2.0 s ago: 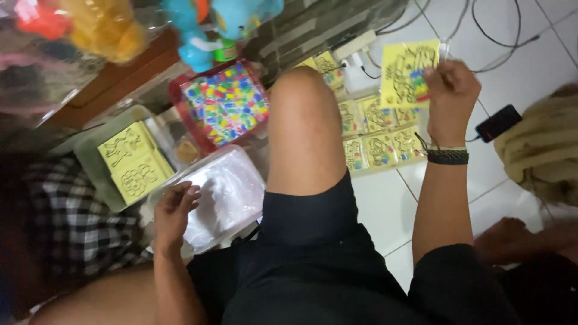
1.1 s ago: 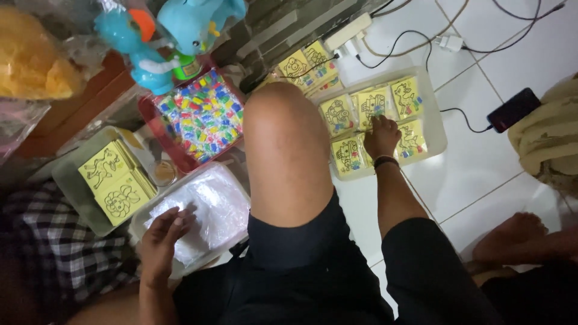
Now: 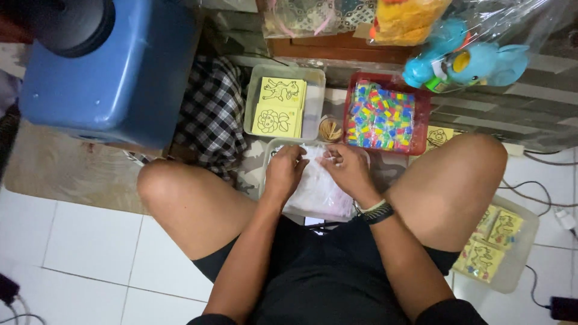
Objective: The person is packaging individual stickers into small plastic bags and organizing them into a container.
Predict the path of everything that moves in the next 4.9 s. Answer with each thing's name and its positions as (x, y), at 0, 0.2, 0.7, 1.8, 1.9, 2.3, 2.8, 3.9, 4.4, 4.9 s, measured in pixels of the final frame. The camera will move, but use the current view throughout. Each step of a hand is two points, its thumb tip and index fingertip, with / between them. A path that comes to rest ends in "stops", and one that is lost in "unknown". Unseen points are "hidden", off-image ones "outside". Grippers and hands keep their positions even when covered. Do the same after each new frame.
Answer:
small clear plastic bag: (313, 164) (320, 160) (323, 160) (251, 112) (244, 109) (240, 104) (245, 106) (318, 161) (314, 161) (310, 160)
yellow flower picture card: (275, 121) (275, 121) (275, 121) (275, 121) (275, 121) (275, 121) (298, 105) (335, 127) (315, 152) (308, 163)
left hand: (307, 164)/(304, 156) (322, 165)/(298, 121) (320, 167)/(321, 162) (250, 128)/(249, 124) (245, 128)/(244, 123) (245, 124)/(244, 119) (251, 126)/(250, 121) (308, 163)/(311, 156) (311, 164)/(309, 159) (310, 162)/(307, 160)
right hand: (320, 162)/(327, 149) (330, 149)/(327, 146) (330, 150)/(329, 142) (308, 118)/(304, 111) (291, 113)/(286, 105) (281, 127)/(279, 106) (313, 106)/(315, 104) (344, 136)/(362, 96) (330, 141)/(328, 128) (317, 152)/(319, 129)

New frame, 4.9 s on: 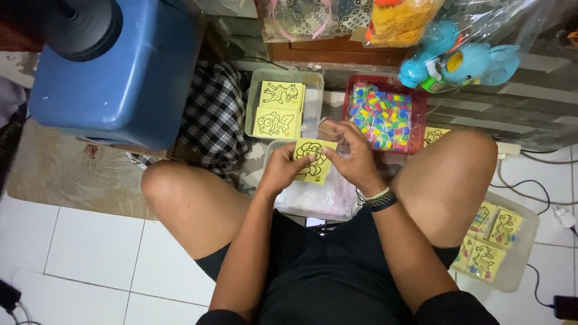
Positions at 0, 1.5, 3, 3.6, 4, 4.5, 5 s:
small clear plastic bag: (315, 158) (306, 150) (318, 162) (319, 161) (318, 160) (317, 154) (300, 141)
yellow flower picture card: (313, 161) (305, 155) (318, 165) (318, 164) (317, 163) (317, 157) (298, 141)
strip of colored sand packets: hidden (371, 116) (334, 144) (329, 151) (325, 152) (323, 152) (311, 145)
left hand: (315, 160)/(311, 158) (300, 154)/(301, 145) (308, 165)/(315, 160) (310, 166)/(317, 156) (313, 164)/(318, 152) (311, 156)/(314, 143) (291, 139)/(292, 131)
right hand: (322, 150)/(324, 127) (368, 124)/(368, 123) (329, 146)/(330, 141) (329, 144)/(329, 138) (326, 142)/(324, 141) (327, 142)/(329, 138) (327, 146)/(328, 137)

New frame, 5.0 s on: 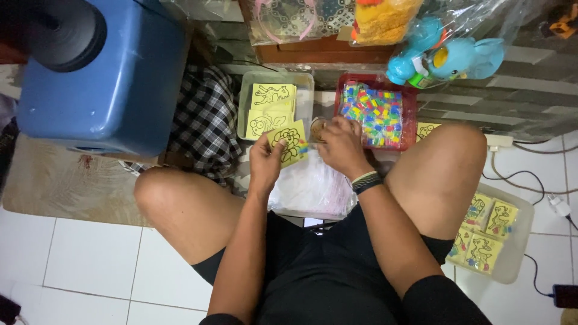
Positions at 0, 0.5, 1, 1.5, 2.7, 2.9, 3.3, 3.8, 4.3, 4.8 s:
small clear plastic bag: (292, 144) (290, 146) (291, 146) (290, 147) (311, 161) (310, 162) (307, 154) (309, 154) (310, 157) (303, 159)
yellow flower picture card: (289, 144) (288, 146) (289, 146) (288, 147) (310, 162) (309, 164) (305, 156) (309, 155) (310, 159) (303, 159)
strip of colored sand packets: (303, 147) (301, 148) (303, 149) (302, 150) (316, 174) (317, 177) (316, 165) (318, 160) (321, 169) (314, 169)
small wooden stick: hidden hidden hidden (323, 137) (317, 145) (315, 151) hidden hidden hidden hidden
left hand: (283, 142)/(283, 134) (282, 144)/(282, 135) (282, 144)/(283, 135) (282, 145)/(282, 136) (307, 162)/(311, 154) (307, 162)/(309, 154) (300, 153)/(302, 144) (298, 144)/(301, 142) (300, 149)/(302, 136) (290, 146)/(290, 139)
right hand: (319, 147)/(319, 138) (323, 146)/(320, 142) (322, 149)/(318, 133) (323, 140)/(321, 140) (316, 141)/(319, 134) (313, 146)/(313, 141) (317, 135)/(324, 115) (320, 134)/(318, 140) (331, 128)/(322, 131) (321, 147)/(317, 138)

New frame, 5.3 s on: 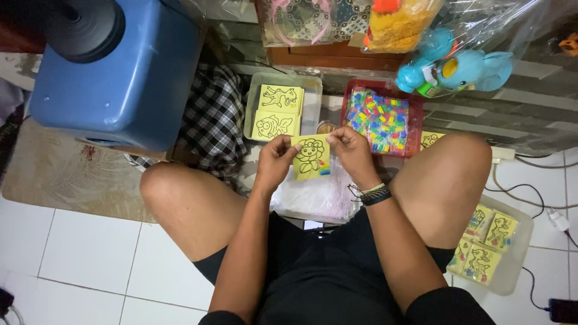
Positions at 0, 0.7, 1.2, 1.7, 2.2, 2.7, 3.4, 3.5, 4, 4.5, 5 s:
small clear plastic bag: (312, 157) (314, 144) (558, 159) (520, 230) (440, 196) (447, 192) hidden hidden hidden hidden hidden
yellow flower picture card: (312, 157) (314, 144) (558, 159) (520, 230) (440, 196) (447, 192) hidden hidden hidden hidden hidden
strip of colored sand packets: (323, 168) (330, 155) (556, 187) (518, 250) hidden hidden hidden hidden hidden hidden hidden
small clear plastic bag: hidden hidden hidden hidden hidden (309, 174) (307, 172) (304, 167) (309, 162) (315, 161) (308, 157)
left hand: (298, 148)/(298, 145) (292, 139)/(291, 139) (303, 155)/(303, 149) (301, 171)/(299, 165) (300, 173)/(292, 167) (306, 183)/(306, 163) (300, 166)/(300, 163) (295, 161)/(295, 158) (317, 173)/(308, 127) (311, 164)/(314, 161) (299, 156)/(301, 155)
right hand: (328, 139)/(328, 135) (330, 138)/(331, 135) (577, 178)/outside (537, 241)/(540, 247) (457, 200)/(460, 201) (459, 210)/(462, 210) (335, 148)/(341, 142) (314, 163)/(329, 142) (312, 159)/(309, 155) (316, 149)/(316, 145) (310, 155)/(314, 136)

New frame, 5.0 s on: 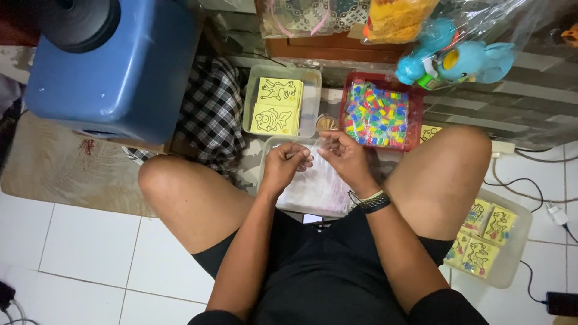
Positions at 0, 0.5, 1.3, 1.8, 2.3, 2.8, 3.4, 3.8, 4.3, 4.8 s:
small clear plastic bag: (314, 153) (317, 156) (251, 109) (242, 106) (254, 113) (309, 158) (314, 161) (310, 158) (302, 166) (299, 149)
yellow fish picture card: (274, 120) (274, 120) (274, 120) (272, 116) (330, 83) (345, 110) (325, 127) (312, 148) (300, 169) (298, 154)
left hand: (306, 153)/(308, 152) (312, 161)/(314, 156) (241, 125)/(240, 122) (243, 125)/(244, 120) (259, 128)/(259, 124) (307, 156)/(309, 150) (309, 157)/(311, 153) (310, 157)/(307, 156) (308, 159)/(310, 153) (300, 153)/(297, 150)
right hand: (317, 152)/(321, 133) (318, 153)/(320, 148) (283, 128)/(282, 105) (284, 116)/(286, 109) (340, 105)/(351, 81) (351, 124)/(378, 90) (338, 127)/(347, 105) (327, 136)/(326, 126) (315, 159)/(312, 152) (375, 110)/(371, 105)

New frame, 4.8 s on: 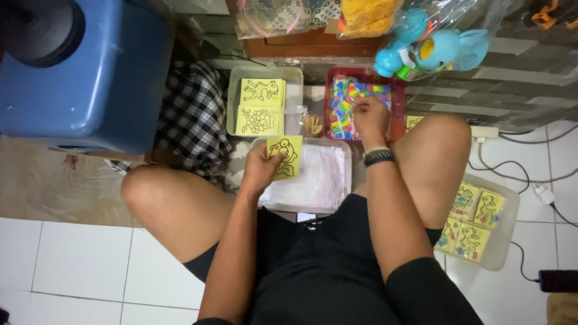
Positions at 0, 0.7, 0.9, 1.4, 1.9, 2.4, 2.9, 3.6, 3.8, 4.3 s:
small clear plastic bag: (285, 152) (284, 152) (282, 150) (296, 155) (298, 157) (293, 149) (279, 143) stops
yellow fish picture card: (284, 157) (283, 157) (282, 156) (294, 159) (296, 161) (292, 152) (278, 144) stops
strip of colored sand packets: hidden (350, 107) (350, 109) (330, 127) (315, 134) (302, 148) (287, 139) stops
left hand: (286, 155)/(284, 152) (283, 154)/(281, 150) (282, 154)/(279, 149) (291, 161)/(291, 154) (293, 164)/(297, 156) (294, 153)/(293, 145) (277, 142)/(274, 141) stops
right hand: (358, 108)/(354, 104) (344, 122)/(342, 111) (350, 110)/(348, 107) (333, 122)/(331, 116) (313, 134)/(311, 127) (326, 117)/(321, 105) (318, 137)/(317, 130) (323, 141)/(316, 130) (320, 132)/(318, 131) (313, 127)/(315, 125)

